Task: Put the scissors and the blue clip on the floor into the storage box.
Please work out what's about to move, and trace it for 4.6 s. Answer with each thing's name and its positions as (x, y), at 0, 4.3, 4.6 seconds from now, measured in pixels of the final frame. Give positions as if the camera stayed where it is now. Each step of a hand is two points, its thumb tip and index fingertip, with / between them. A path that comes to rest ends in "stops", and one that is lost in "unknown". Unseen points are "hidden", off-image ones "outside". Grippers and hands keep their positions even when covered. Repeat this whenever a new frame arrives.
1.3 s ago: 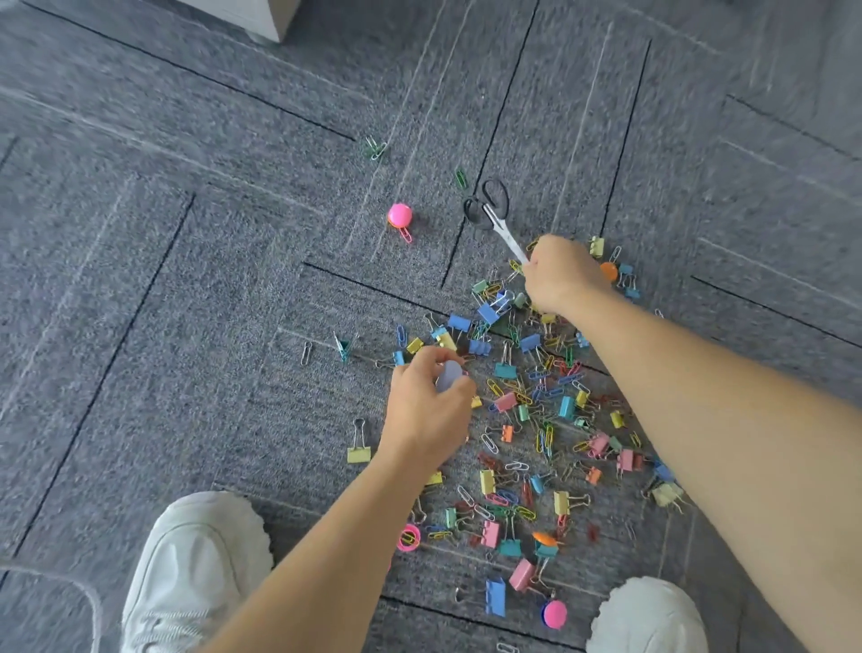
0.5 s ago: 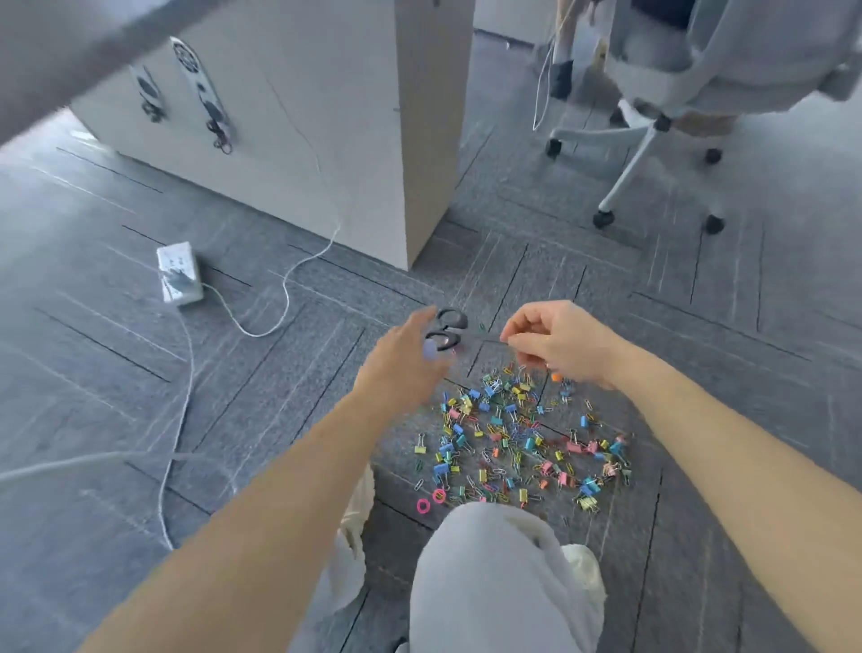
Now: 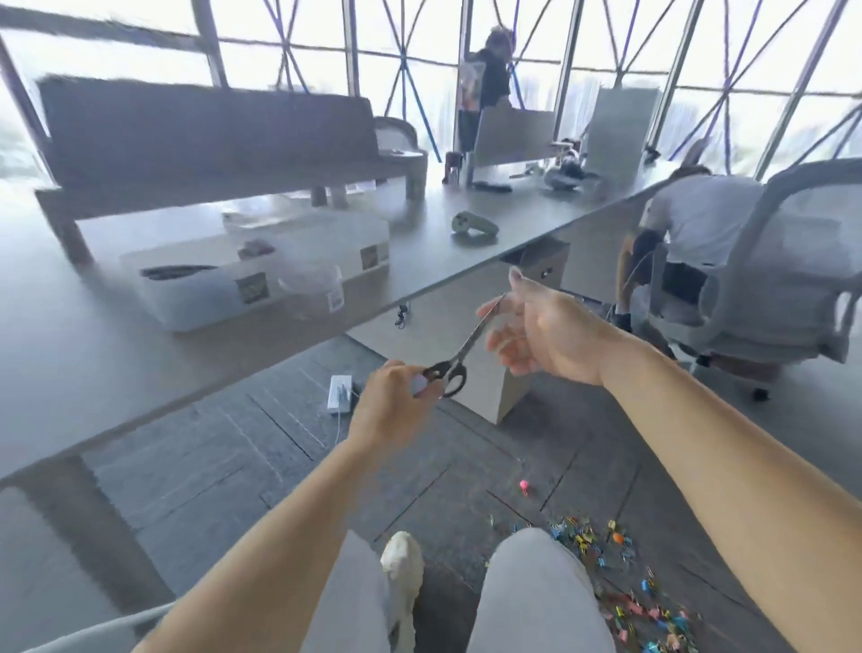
black-handled scissors: (459, 361) (181, 296) (181, 296)
pale blue clip: (419, 384) (260, 263) (260, 263)
left hand: (439, 380)/(436, 387) (206, 257)/(205, 241) (204, 257)/(206, 240)

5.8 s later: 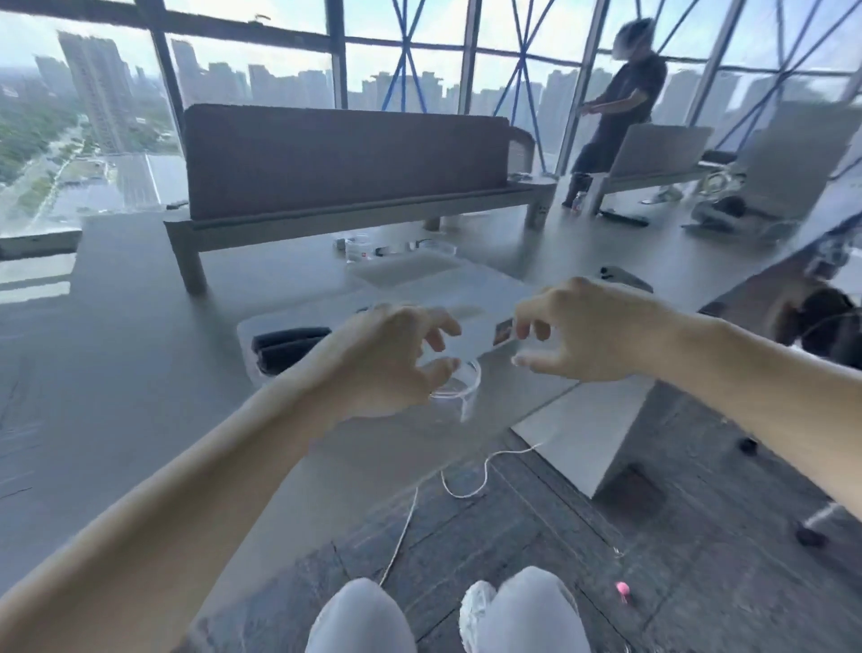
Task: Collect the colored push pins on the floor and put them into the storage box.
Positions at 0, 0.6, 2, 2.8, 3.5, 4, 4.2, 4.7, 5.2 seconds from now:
pink round push pin: (622, 588) (622, 588) (622, 588) (622, 588) (622, 588) (622, 588) (622, 588) (622, 591) (695, 650)
left hand: (458, 357)/(463, 332) outside outside outside outside outside outside (633, 598)/(626, 588) (702, 652)/outside
right hand: (510, 355)/(516, 340) outside outside outside outside outside outside outside outside

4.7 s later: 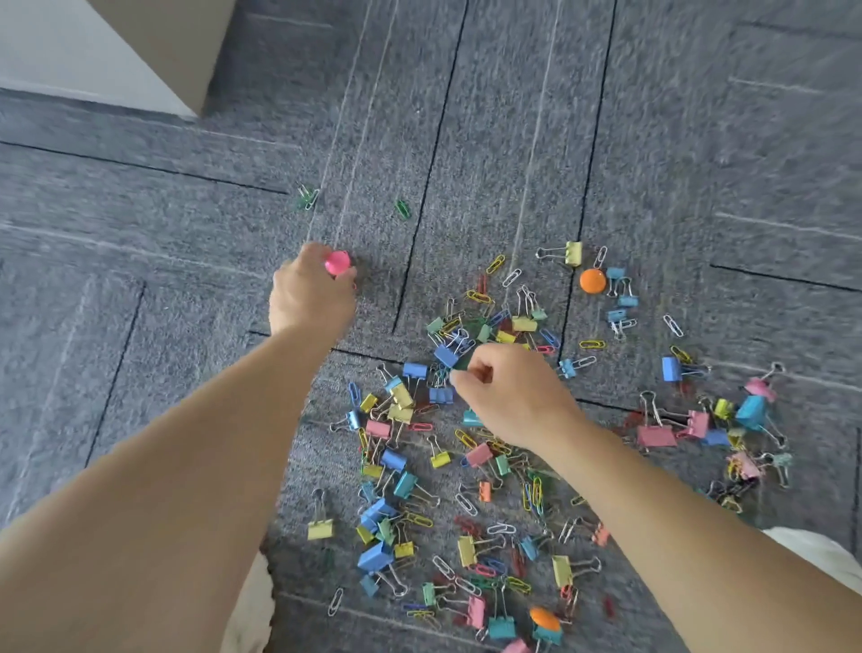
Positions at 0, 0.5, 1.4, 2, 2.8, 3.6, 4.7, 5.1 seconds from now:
pink round push pin: (338, 263) (475, 276) (486, 381) (498, 380) (423, 288) hidden hidden hidden
pink push pin with dark center: hidden hidden (492, 408) (507, 413) (381, 307) hidden hidden hidden
pink and blue push pin: hidden hidden hidden (607, 332) (832, 415) hidden hidden hidden
orange round push pin: (593, 280) (593, 280) (573, 286) (605, 313) (859, 375) hidden hidden hidden
orange round push pin: hidden hidden (500, 383) (509, 384) (418, 245) hidden hidden hidden
left hand: (349, 266)/(335, 256) (482, 279)/(497, 279) (508, 369)/(521, 376) (517, 343)/(522, 382) (471, 178)/(474, 234) unknown
right hand: (458, 371)/(478, 393) (609, 295)/(614, 264) (571, 293)/(583, 271) (591, 310)/(599, 308) (763, 302)/(763, 345) unknown

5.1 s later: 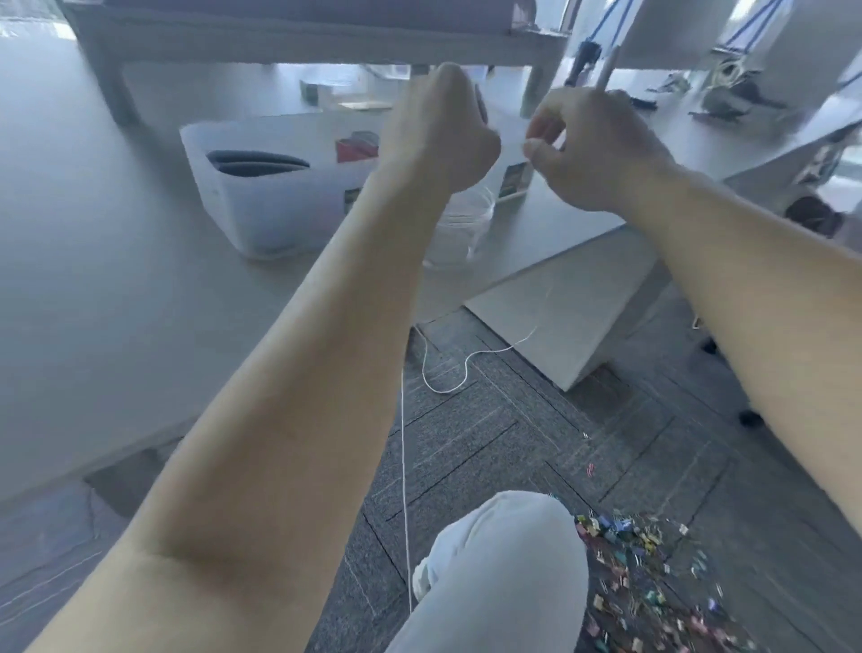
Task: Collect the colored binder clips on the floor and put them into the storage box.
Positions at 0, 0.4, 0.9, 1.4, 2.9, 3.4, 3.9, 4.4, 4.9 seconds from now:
bunch of pink, yellow and blue binder clips: hidden hidden hidden hidden outside (680, 635) (701, 647) outside (663, 632)
left hand: (467, 127)/(477, 133) outside (821, 550)/(801, 545) (738, 557)/(726, 561) (646, 598)/(634, 598) (634, 582)/(625, 578) (602, 613)/(599, 602) (645, 595)/(663, 599) (644, 584)/(657, 582)
right hand: (533, 136)/(530, 143) outside outside (810, 631)/outside outside (666, 635)/(675, 645) (652, 622)/(659, 640) (717, 645)/(718, 641) (660, 629)/(672, 637)

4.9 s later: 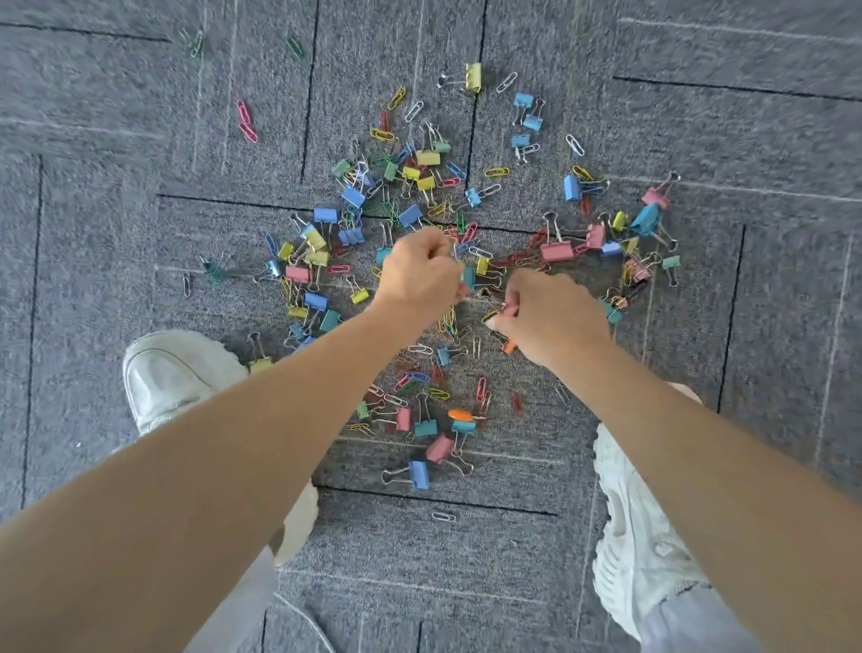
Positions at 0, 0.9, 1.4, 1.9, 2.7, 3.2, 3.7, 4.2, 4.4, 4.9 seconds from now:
bunch of mostly blue binder clips: (462, 289) (461, 287) (461, 286) hidden hidden hidden (396, 268) hidden hidden hidden
bunch of pink, yellow and blue binder clips: (501, 314) (541, 328) (525, 316) (509, 305) (558, 246) (538, 251) (516, 257) (456, 233) (425, 202) (416, 203)
left hand: (428, 283)/(441, 267) (459, 281)/(450, 272) (484, 294)/(457, 261) (479, 314)/(457, 290) (474, 345)/(429, 311) (452, 329)/(449, 332) (410, 249)/(410, 249) (405, 234)/(375, 253) (412, 250)/(381, 252) (390, 249)/(365, 251)
right hand: (495, 313)/(517, 308) (529, 313)/(514, 312) (471, 293)/(482, 269) (497, 306)/(495, 297) (555, 234)/(571, 243) (534, 253)/(555, 257) (515, 253)/(497, 228) (431, 185)/(441, 211) (407, 206)/(417, 200) (403, 212)/(421, 221)

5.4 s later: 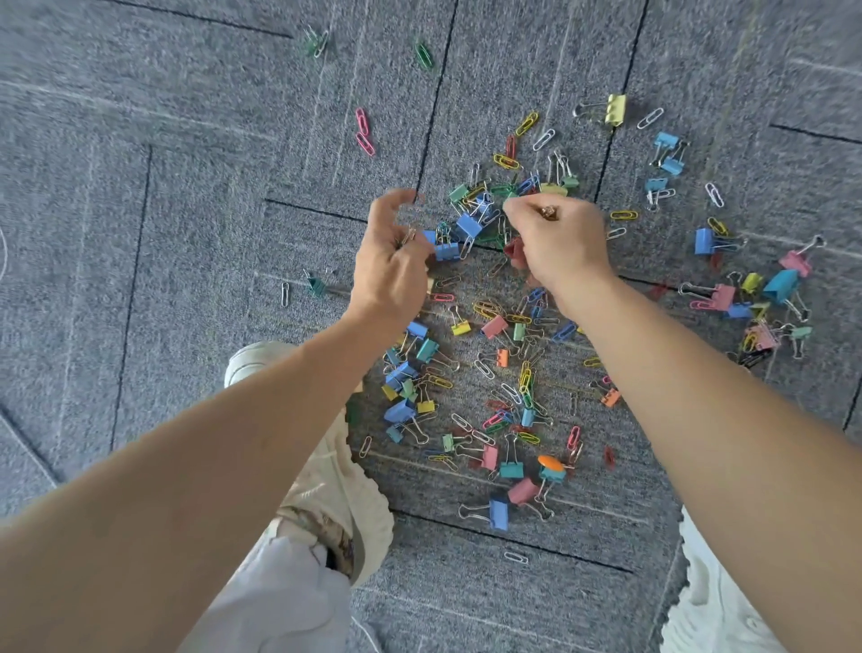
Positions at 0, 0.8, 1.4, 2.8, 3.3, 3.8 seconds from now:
bunch of mostly blue binder clips: (426, 242) (428, 234) (410, 228) (461, 223) (456, 252) (459, 257)
bunch of pink, yellow and blue binder clips: (519, 249) (524, 248) (530, 261) (562, 242) (607, 245) (595, 260)
left hand: (420, 242)/(423, 200) (412, 227)/(420, 237) (439, 207)/(425, 210) (477, 227)/(468, 232) (480, 234)/(474, 245) (472, 244)/(488, 221)
right hand: (510, 198)/(505, 204) (515, 221)/(514, 231) (517, 237)/(525, 253) (549, 223)/(543, 202) (603, 210)/(590, 213) (571, 232)/(580, 210)

